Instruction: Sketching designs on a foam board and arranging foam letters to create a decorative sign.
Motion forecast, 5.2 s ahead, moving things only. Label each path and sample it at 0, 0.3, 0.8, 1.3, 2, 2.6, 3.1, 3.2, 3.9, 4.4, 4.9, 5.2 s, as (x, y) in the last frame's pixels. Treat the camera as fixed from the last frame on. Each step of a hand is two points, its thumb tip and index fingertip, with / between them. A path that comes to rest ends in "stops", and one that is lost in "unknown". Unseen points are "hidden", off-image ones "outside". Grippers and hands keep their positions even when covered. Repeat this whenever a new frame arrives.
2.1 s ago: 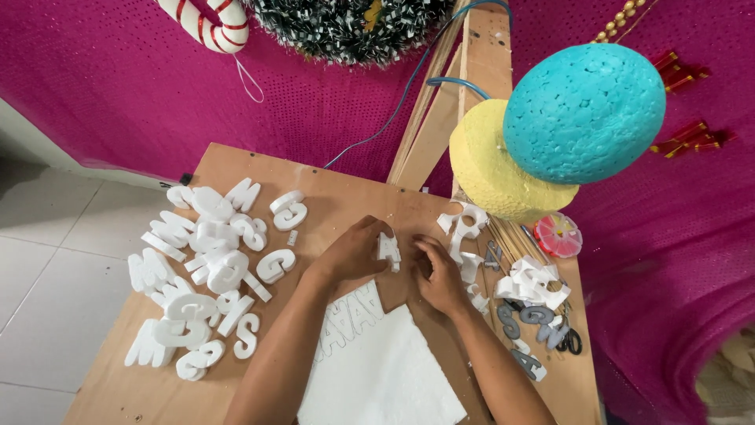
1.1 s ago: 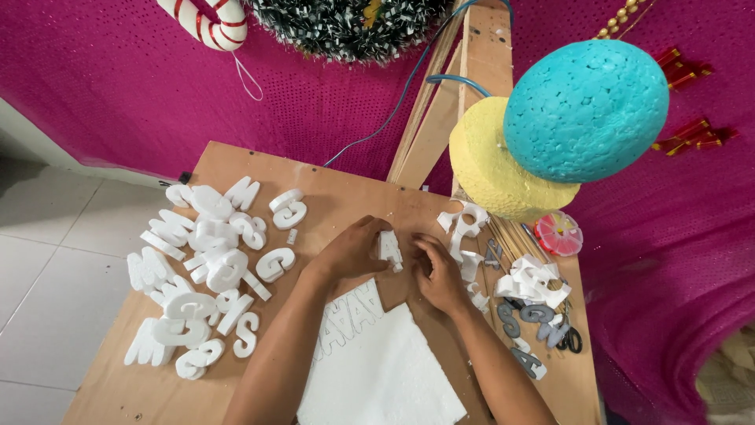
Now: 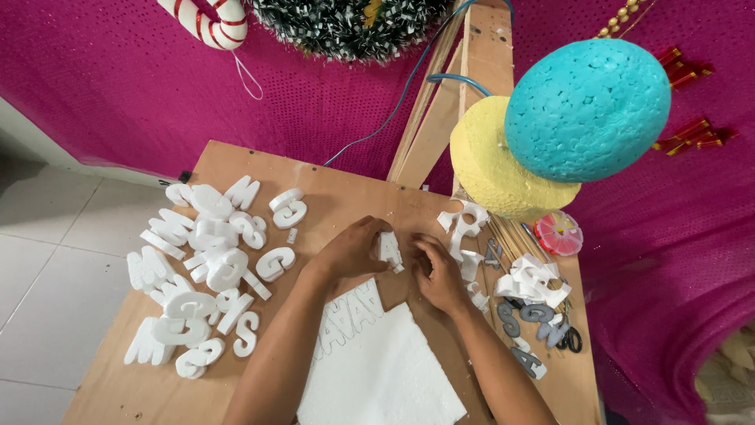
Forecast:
left hand: (383, 268)/(390, 231) (384, 269)/(390, 231) (384, 269)/(391, 232) (384, 271)/(391, 233) (383, 272)/(390, 234) (384, 275)/(393, 237) (385, 275)/(393, 237) (387, 276)/(393, 237) (389, 278)/(393, 237) (387, 281)/(394, 237) stops
right hand: (414, 261)/(411, 243) (415, 261)/(409, 245) (415, 262)/(407, 250) (410, 268)/(402, 251) (406, 273)/(401, 251) (404, 273)/(402, 256) (403, 275)/(403, 253) (406, 279)/(406, 246) (403, 280)/(421, 225) (397, 286)/(419, 225) (392, 286)/(416, 228) (393, 284)/(413, 228)

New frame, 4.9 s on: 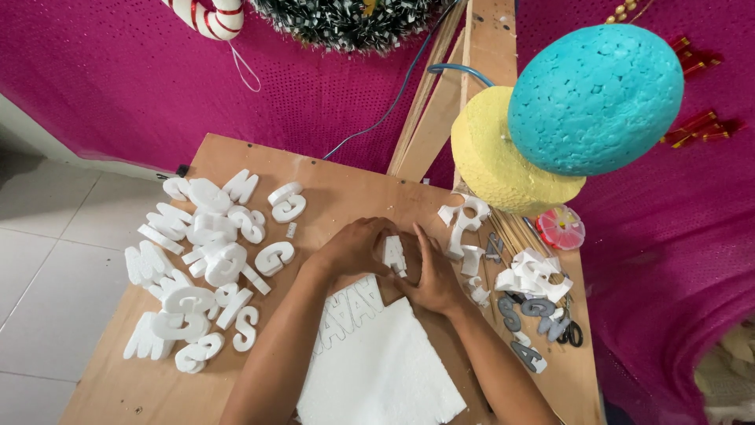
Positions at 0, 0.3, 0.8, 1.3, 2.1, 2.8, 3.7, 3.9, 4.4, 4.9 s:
left hand: (387, 277)/(394, 233) (389, 279)/(394, 234) (390, 280)/(396, 235) (391, 269)/(394, 232) (383, 254)/(391, 233) (386, 258)/(392, 236) stops
right hand: (392, 281)/(416, 222) (394, 279)/(413, 223) (396, 281)/(408, 227) (397, 281)/(408, 229) (394, 282)/(407, 230) (400, 287)/(406, 233) (399, 286)/(398, 236) (396, 283)/(399, 237) (398, 286)/(400, 238) (397, 287)/(397, 243)

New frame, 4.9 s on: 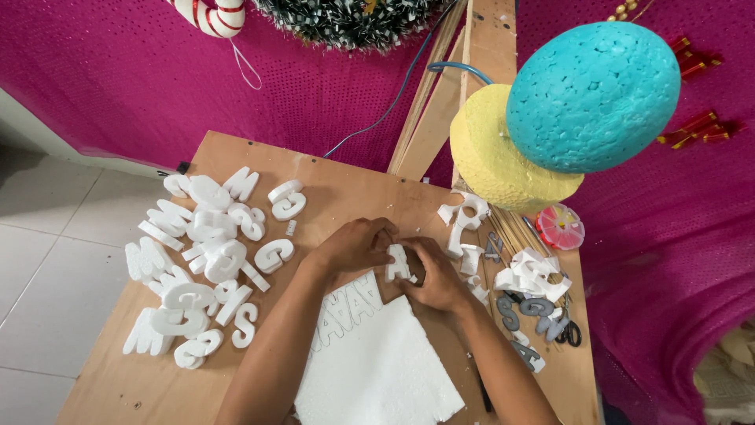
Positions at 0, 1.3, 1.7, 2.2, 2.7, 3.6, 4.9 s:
left hand: (387, 261)/(392, 236) (380, 252)/(385, 227) (382, 256)/(386, 227) (377, 252)/(384, 227) (377, 248)/(384, 226) (378, 249)/(384, 227) (373, 241)/(383, 227)

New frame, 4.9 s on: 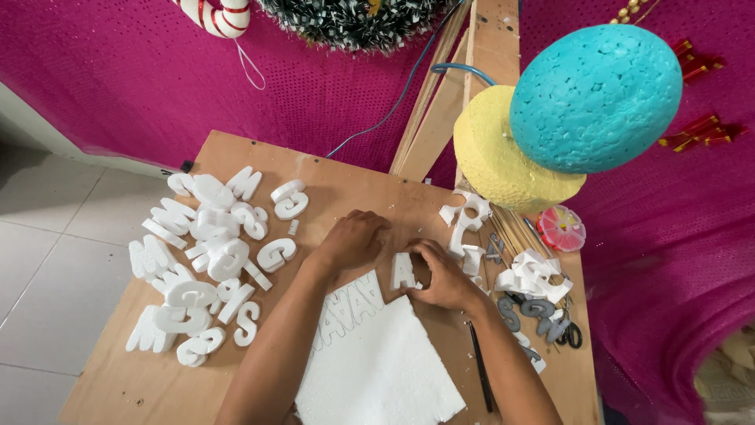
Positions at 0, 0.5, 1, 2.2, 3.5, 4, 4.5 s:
white foam letter A: (405, 270) (404, 271) (405, 271) (408, 270) (411, 266) (468, 296) (486, 308)
left hand: (376, 242)/(386, 227) (376, 242)/(385, 227) (374, 240)/(385, 227) (373, 241)/(385, 227) (372, 241)/(384, 225) (339, 245)/(342, 241) (472, 333)/(462, 277)
right hand: (401, 295)/(402, 251) (401, 296)/(402, 252) (403, 295)/(403, 253) (402, 295)/(406, 252) (409, 291)/(412, 248) (473, 323)/(465, 270) (475, 331)/(497, 286)

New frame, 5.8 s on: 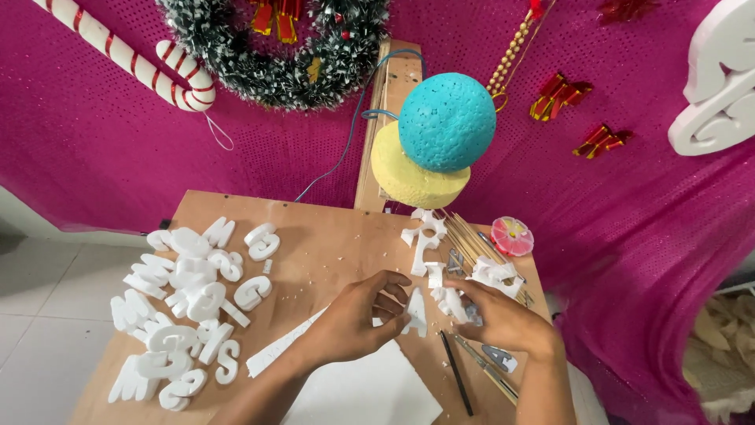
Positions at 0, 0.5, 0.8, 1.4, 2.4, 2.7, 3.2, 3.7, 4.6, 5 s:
white foam letter A: (415, 313) (343, 284) (341, 267) (351, 265) (355, 267) stops
white foam offcut strip: (449, 301) (422, 338) stops
left hand: (407, 317)/(410, 289) (330, 285)/(348, 267) (329, 268)/(338, 252) (343, 280)/(353, 253) (349, 279)/(351, 250) (350, 278)/(352, 250) (350, 278)/(352, 250) (350, 280)/(352, 251) stops
right hand: (450, 329)/(442, 283) (419, 326)/(418, 303) (391, 369)/(396, 341) (392, 296)/(391, 285) stops

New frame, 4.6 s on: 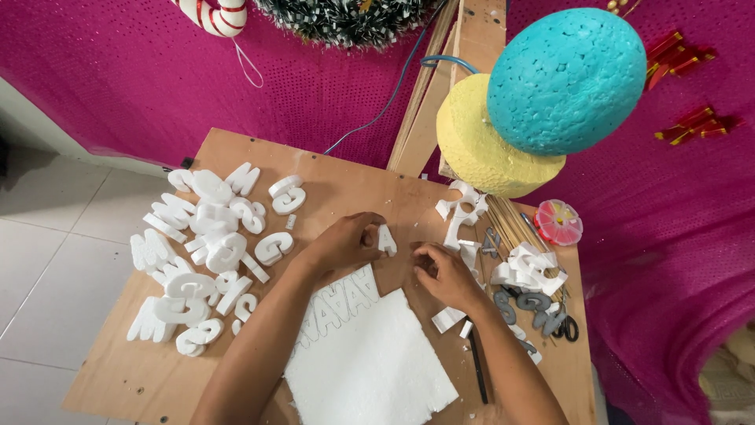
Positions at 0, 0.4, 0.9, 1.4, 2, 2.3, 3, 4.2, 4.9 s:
white foam letter A: (386, 240) (387, 241) (387, 242) (387, 244) (387, 245) (388, 246) (388, 248) (397, 268) (467, 282)
left hand: (381, 255)/(382, 221) (380, 256)/(383, 222) (381, 257)/(383, 224) (380, 258)/(384, 224) (380, 261)/(384, 227) (379, 261)/(385, 228) (383, 266)/(386, 232) (371, 254)/(373, 240) (362, 268)/(353, 266)
right hand: (417, 271)/(415, 256) (418, 271)/(416, 255) (418, 272)/(415, 257) (418, 272)/(415, 257) (419, 273)/(416, 257) (418, 273)/(415, 256) (418, 274)/(414, 257) (414, 276)/(412, 257) (474, 303)/(493, 281)

